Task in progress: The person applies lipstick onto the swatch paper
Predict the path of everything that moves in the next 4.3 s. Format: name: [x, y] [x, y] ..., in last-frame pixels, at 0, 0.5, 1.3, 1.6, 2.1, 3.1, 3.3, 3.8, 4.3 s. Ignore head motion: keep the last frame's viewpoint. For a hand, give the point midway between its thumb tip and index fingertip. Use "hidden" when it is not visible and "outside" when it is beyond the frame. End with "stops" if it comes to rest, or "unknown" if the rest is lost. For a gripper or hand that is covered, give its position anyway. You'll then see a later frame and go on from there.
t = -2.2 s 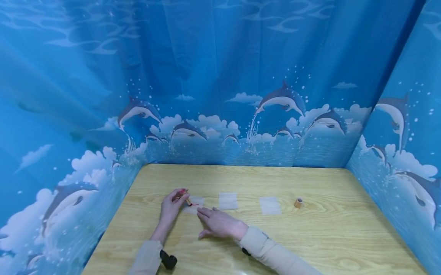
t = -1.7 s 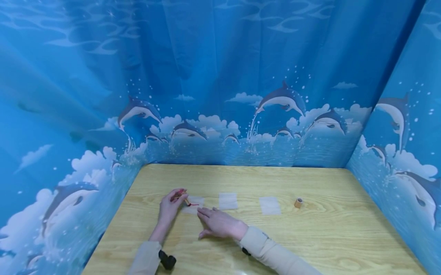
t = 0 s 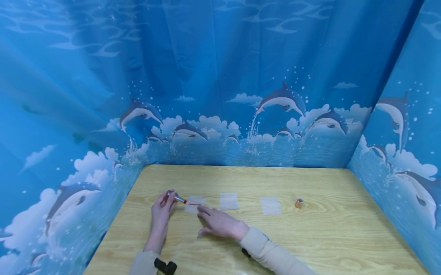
red lipstick tube: [178, 198] [180, 198] [187, 197] [189, 197] [197, 198] [210, 193] [214, 193] [222, 195] [227, 194]
left hand: [172, 191] [175, 192] [181, 190] [183, 190] [192, 190] [206, 185] [210, 185] [220, 187] [225, 184]
right hand: [197, 223] [199, 222] [224, 216] [231, 214] [236, 218] unknown

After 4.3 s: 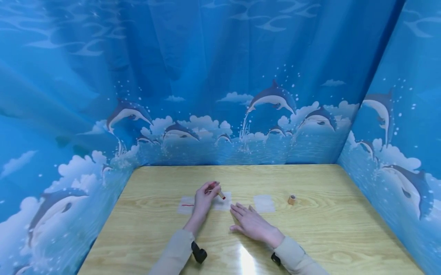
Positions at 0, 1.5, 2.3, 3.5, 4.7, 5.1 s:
left hand: [218, 184] [227, 188] [225, 189] [221, 189] [216, 190] [215, 190]

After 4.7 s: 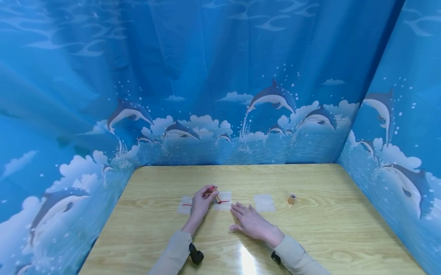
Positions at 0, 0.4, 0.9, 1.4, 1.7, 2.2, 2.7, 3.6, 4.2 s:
red lipstick tube: [217, 198] [216, 198] [215, 198] [214, 197] [213, 198] [209, 195] [206, 194] [208, 194] [214, 193]
left hand: [216, 189] [215, 189] [214, 189] [213, 189] [212, 190] [206, 186] [203, 186] [204, 187] [209, 185]

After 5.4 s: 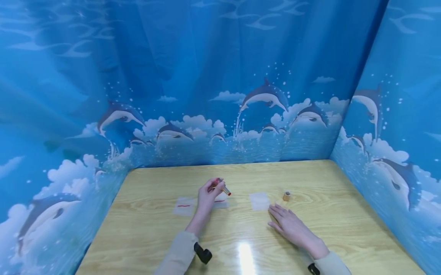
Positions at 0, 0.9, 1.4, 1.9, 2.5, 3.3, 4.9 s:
red lipstick tube: [225, 189] [250, 188] [258, 190] [264, 195] [266, 197] [263, 196] [258, 196]
left hand: [222, 182] [249, 180] [259, 183] [265, 187] [267, 190] [265, 189] [259, 189]

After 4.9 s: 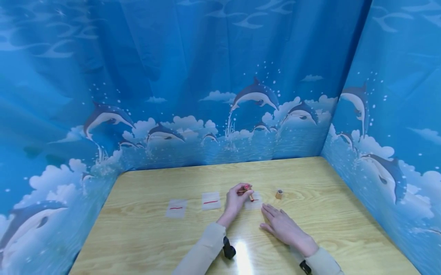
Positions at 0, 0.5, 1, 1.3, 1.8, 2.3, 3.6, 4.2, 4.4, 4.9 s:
red lipstick tube: [251, 196] [248, 195] [246, 196] [245, 196] [244, 196] [239, 194] [228, 192] [227, 191] stops
left hand: [252, 188] [250, 188] [247, 188] [246, 188] [244, 188] [238, 186] [224, 183] [222, 183] [222, 183] [217, 181]

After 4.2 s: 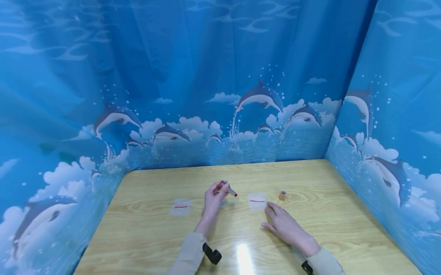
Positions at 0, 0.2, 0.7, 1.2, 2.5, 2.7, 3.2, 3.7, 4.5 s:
left hand: [226, 183] [226, 183] [221, 180] [221, 181] [227, 186] [228, 189] [231, 196] stops
right hand: [264, 216] [262, 214] [254, 209] [246, 201] [238, 189] [238, 186] [231, 189] stops

